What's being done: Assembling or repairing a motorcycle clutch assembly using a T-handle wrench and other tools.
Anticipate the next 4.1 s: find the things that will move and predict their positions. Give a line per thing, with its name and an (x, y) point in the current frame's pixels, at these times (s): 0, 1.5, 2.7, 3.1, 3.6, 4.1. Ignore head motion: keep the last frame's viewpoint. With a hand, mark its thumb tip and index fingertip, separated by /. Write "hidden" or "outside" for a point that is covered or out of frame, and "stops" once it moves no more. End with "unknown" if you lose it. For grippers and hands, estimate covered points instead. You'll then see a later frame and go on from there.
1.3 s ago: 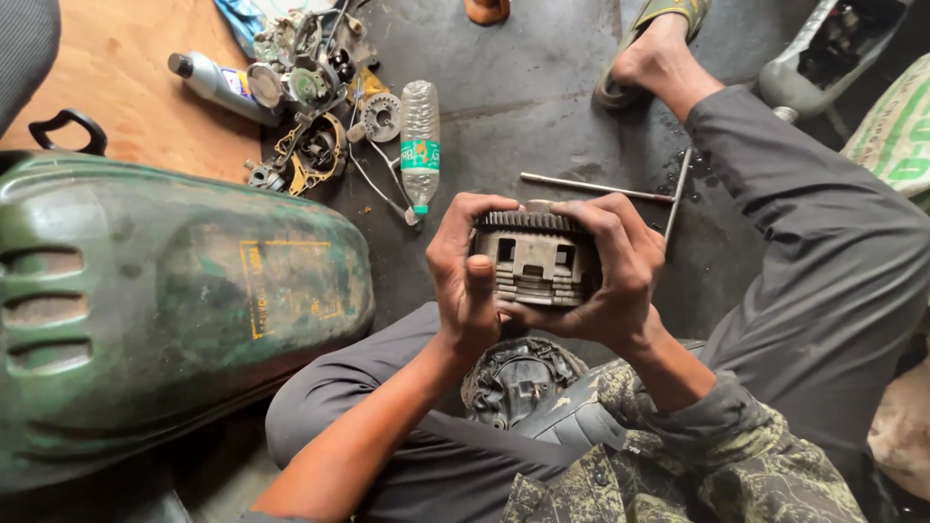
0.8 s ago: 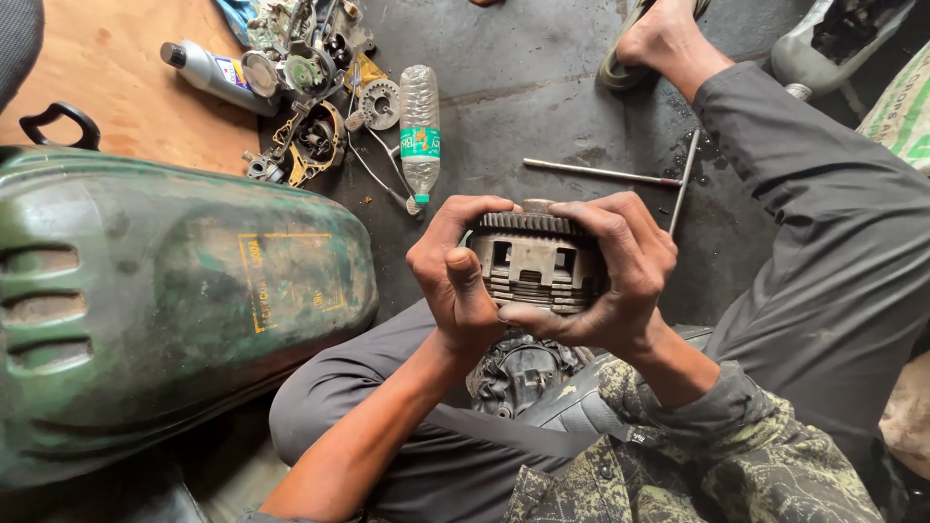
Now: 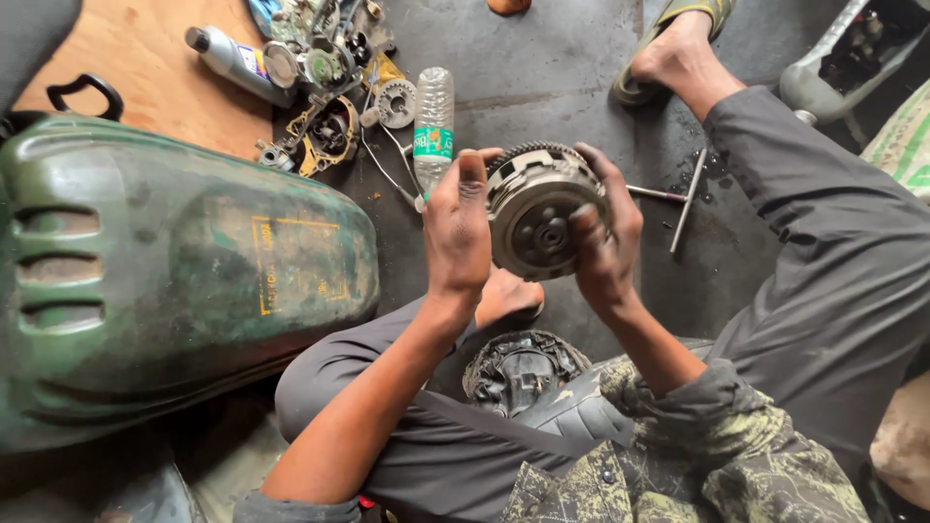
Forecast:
metal motorcycle clutch assembly: (541, 212) (380, 181) (353, 217) (355, 223) (356, 226) (370, 230)
steel T-handle wrench: (647, 193) (654, 188) (670, 204) (672, 203) (658, 203) (675, 202)
left hand: (460, 157)/(498, 162) (340, 191)/(361, 172) (340, 254)/(314, 146) (355, 264)/(313, 153) (371, 270)/(311, 163) (388, 251)/(329, 159)
right hand: (571, 225)/(584, 146) (702, 196)/(722, 198) (855, 240)/(816, 264) (839, 229)/(801, 259) (809, 203)/(769, 235) (819, 203)/(816, 233)

